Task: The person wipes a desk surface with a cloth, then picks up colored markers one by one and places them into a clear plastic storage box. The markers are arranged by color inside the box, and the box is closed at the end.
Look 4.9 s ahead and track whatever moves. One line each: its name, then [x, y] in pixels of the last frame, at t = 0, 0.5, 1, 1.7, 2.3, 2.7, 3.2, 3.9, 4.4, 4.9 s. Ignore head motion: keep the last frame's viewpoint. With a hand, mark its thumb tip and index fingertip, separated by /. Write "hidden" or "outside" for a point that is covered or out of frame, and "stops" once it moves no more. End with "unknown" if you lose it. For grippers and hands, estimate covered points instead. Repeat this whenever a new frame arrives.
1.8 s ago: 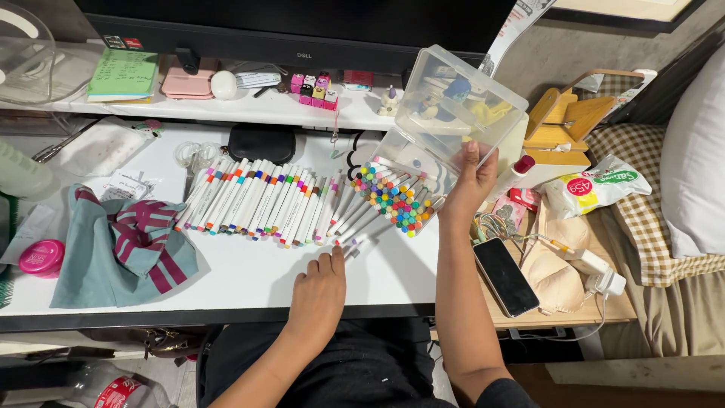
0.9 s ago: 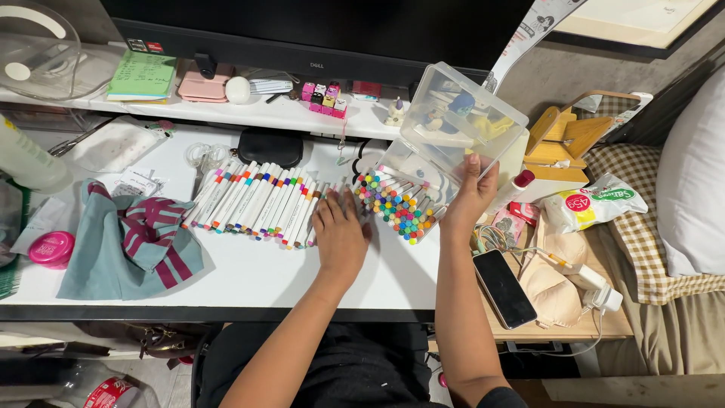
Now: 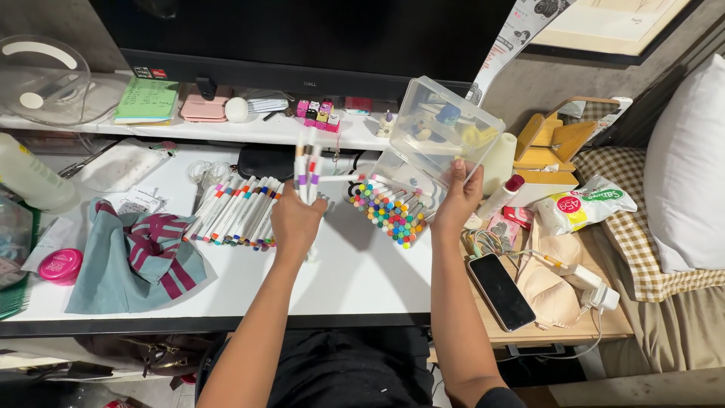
clear plastic storage box with hinged lid: [421, 165] [425, 162] [426, 158] [429, 163] [427, 164] [425, 164] [433, 171] [410, 179] [409, 179] [415, 179]
bunch of white markers with colored caps: [306, 170] [325, 199] [377, 186] [395, 184] hidden hidden hidden hidden hidden hidden
white marker with coral tip: [338, 178] [338, 261] [338, 261] [338, 261] [338, 261] [328, 278] [305, 231] [377, 184] hidden hidden
left hand: [322, 202]/[305, 189] [337, 212]/[327, 201] [368, 197]/[370, 192] [399, 174]/[400, 177] [379, 241]/[371, 221] [316, 301]/[309, 295] [309, 247]/[306, 240] [368, 211]/[379, 193] [399, 212]/[398, 213] [416, 192]/[420, 185]
right hand: [462, 162]/[454, 168] [463, 162]/[454, 167] [460, 163]/[451, 169] [465, 165]/[457, 171] [463, 164]/[456, 168] [455, 166]/[450, 171] [469, 170]/[462, 171] [440, 184]/[435, 184] stops

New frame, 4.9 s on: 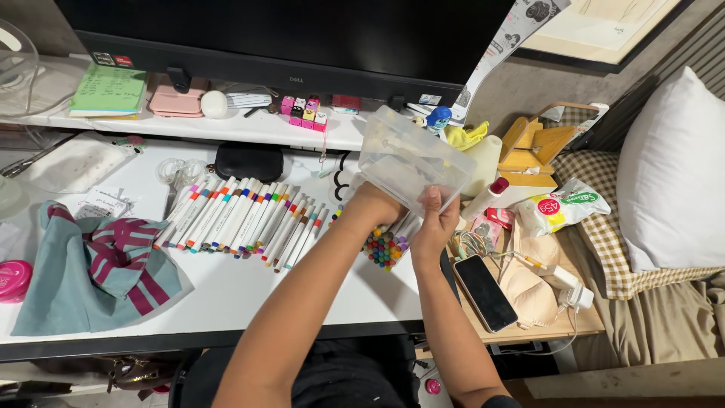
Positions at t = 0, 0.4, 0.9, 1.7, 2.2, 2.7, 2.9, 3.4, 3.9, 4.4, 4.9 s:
clear plastic storage box with hinged lid: [406, 184] [404, 183] [410, 182] [402, 184] [401, 186] [404, 184] [407, 181] [387, 193] [403, 178] [386, 181] [394, 179]
bunch of white markers with colored caps: [297, 233] [297, 233] [297, 233] [292, 222] [306, 220] [347, 212] [374, 203] hidden hidden hidden hidden
bunch of white markers with colored caps: [267, 222] [267, 222] [267, 222] [267, 222] [267, 222] [267, 222] [267, 222] [308, 223] [300, 226] [290, 221] [299, 195]
left hand: [405, 196]/[409, 188] [411, 215]/[415, 210] [384, 220]/[387, 212] [304, 249]/[288, 227] [295, 238]/[292, 225] [317, 233]/[314, 217] [363, 222]/[367, 209] [331, 235]/[316, 211] [326, 245]/[295, 210] [306, 229]/[293, 217] [285, 213]/[278, 197]
right hand: [436, 190]/[428, 192] [435, 189]/[427, 193] [438, 187]/[432, 189] [436, 188]/[430, 189] [437, 187]/[429, 189] [436, 184]/[429, 187] [437, 184]/[429, 187] [424, 186]/[418, 190] [442, 174]/[433, 176] [418, 180]/[413, 184] [429, 177]/[421, 180]

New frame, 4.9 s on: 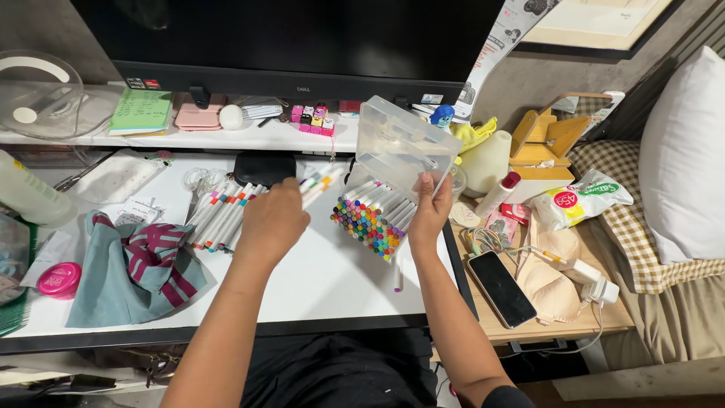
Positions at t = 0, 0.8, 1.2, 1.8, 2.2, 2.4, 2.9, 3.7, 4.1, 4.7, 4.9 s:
clear plastic storage box with hinged lid: [394, 179] [403, 174] [400, 175] [399, 175] [399, 174] [404, 171] [405, 168] [403, 175] [396, 178] [407, 180] [412, 181]
white marker with purple cap: [398, 272] [398, 272] [398, 272] [398, 272] [398, 272] [398, 272] [398, 272] [389, 263] [362, 262] [347, 251] [315, 236]
bunch of white markers with colored caps: [301, 195] [362, 184] hidden hidden hidden hidden hidden hidden hidden hidden hidden
bunch of white markers with colored caps: [262, 226] [262, 226] [262, 226] [291, 215] [291, 206] [355, 200] [397, 197] hidden hidden hidden hidden
left hand: [294, 215]/[287, 200] [363, 182]/[357, 167] [339, 201]/[332, 190] [293, 237]/[281, 220] [283, 219]/[279, 209] [333, 203]/[334, 193] [420, 194]/[420, 177] [402, 296]/[388, 270] [356, 283]/[350, 276] [342, 268]/[337, 261] [310, 258]/[297, 251]
right hand: [427, 175]/[421, 178] [434, 169]/[428, 174] [435, 169]/[428, 174] [432, 169]/[426, 177] [433, 167]/[427, 170] [432, 168]/[426, 169] [438, 170]/[429, 171] [435, 170]/[429, 175] [429, 173]/[424, 177] [444, 183]/[438, 185] [447, 185]/[441, 187]

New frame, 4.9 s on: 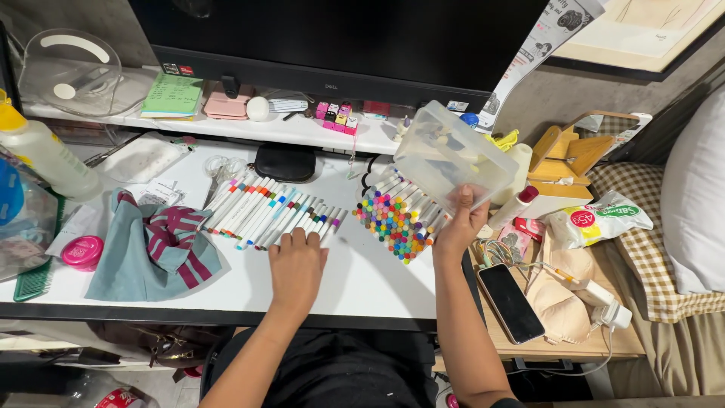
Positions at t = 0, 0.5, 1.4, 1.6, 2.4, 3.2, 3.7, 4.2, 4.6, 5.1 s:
clear plastic storage box with hinged lid: [433, 184] [417, 192] [412, 193] [412, 193] [404, 190] [408, 184] [415, 177] [426, 169] [422, 170] [414, 165]
white marker with purple cap: [333, 230] [318, 245] stops
bunch of white markers with colored caps: [240, 209] [240, 209] [240, 209] [240, 209] [239, 195] [333, 185] [370, 191] [399, 189] hidden hidden
left hand: [324, 252]/[313, 244] [405, 212]/[399, 194] [397, 234]/[403, 216] [321, 220]/[323, 206] [246, 217]/[227, 198] [316, 205]/[321, 186] [371, 212]/[369, 193] [416, 206]/[416, 165] [434, 201]/[415, 149] [419, 219]/[415, 177]
right hand: [469, 191]/[461, 192] [448, 198]/[445, 192] [443, 196]/[436, 197] [444, 197]/[438, 198] [439, 191]/[431, 192] [441, 180]/[434, 183] [445, 175]/[438, 176] [451, 165]/[447, 168] [449, 168]/[444, 165] [441, 171]/[437, 169]

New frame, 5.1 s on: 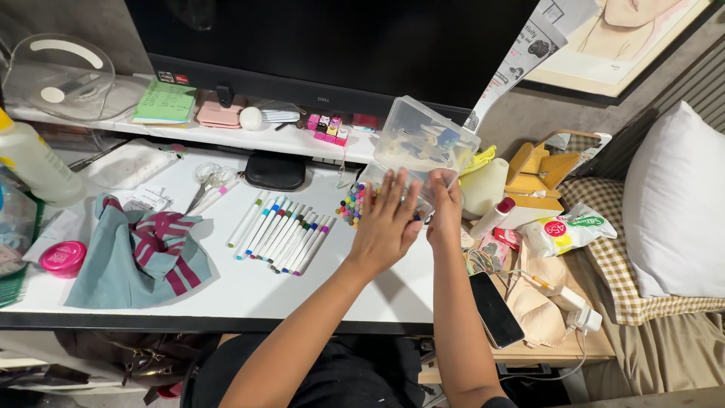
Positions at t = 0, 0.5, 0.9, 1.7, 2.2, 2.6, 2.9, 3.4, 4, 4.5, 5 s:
clear plastic storage box with hinged lid: [412, 172] [412, 179] [410, 182] [409, 187] stops
white marker with purple cap: [315, 246] [315, 246] [315, 246] [315, 246] [315, 246] [315, 246] [315, 246] [315, 246] [315, 246] [315, 246] [331, 225]
bunch of white markers with colored caps: [256, 224] [256, 224] [258, 233] [283, 199] [370, 190] hidden hidden hidden hidden hidden hidden
white marker with pink band: [215, 195] [215, 195] [215, 195] [215, 195] [215, 195] [215, 195] [227, 188] [244, 177] [275, 187] [290, 212] hidden
bunch of white markers with colored caps: [290, 238] [290, 238] [290, 238] [290, 238] [290, 238] [290, 238] [290, 238] [290, 238] [290, 238] [313, 230] [322, 227]
left hand: [420, 222]/[417, 182] [378, 212]/[356, 174] [304, 197]/[297, 181] [269, 214]/[267, 206] [351, 205]/[350, 191] [366, 156]/[350, 134] [241, 188]/[236, 178] [238, 194]/[228, 193] [285, 205]/[268, 201] [313, 225]/[277, 224] [323, 249]/[307, 237]

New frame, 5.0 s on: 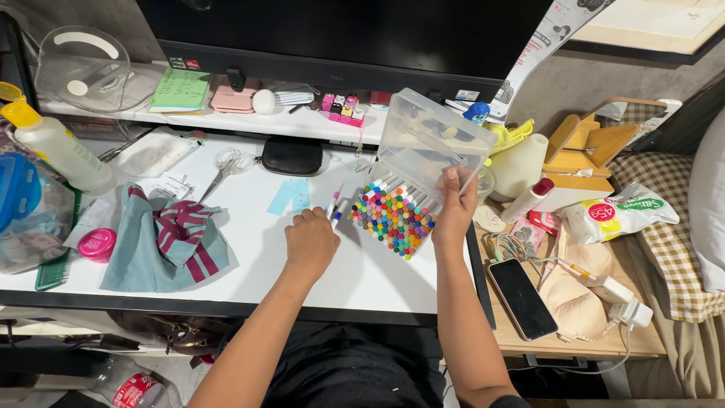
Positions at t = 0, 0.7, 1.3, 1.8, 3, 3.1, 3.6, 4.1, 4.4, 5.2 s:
clear plastic storage box with hinged lid: [419, 175] [426, 177] [426, 176] [425, 172] [415, 206] [412, 208] [391, 220] [392, 210] stops
bunch of white markers with colored caps: [324, 218] [310, 194] [364, 173] [367, 159] hidden hidden hidden hidden hidden hidden
left hand: [333, 238]/[317, 225] [303, 215]/[295, 199] [335, 187]/[336, 185] [363, 171]/[363, 160] [398, 258]/[392, 216] [391, 258]/[385, 218] [384, 262]/[377, 238] [354, 239]/[354, 226] [403, 258]/[406, 236] [369, 276]/[364, 238]
right hand: [454, 172]/[448, 173] [462, 170]/[454, 171] [462, 168]/[453, 170] [462, 162]/[452, 165] [446, 201]/[438, 200] [442, 204]/[434, 203] [422, 227]/[419, 219] [415, 200]/[431, 181] [427, 208]/[453, 187] [413, 222]/[435, 181]

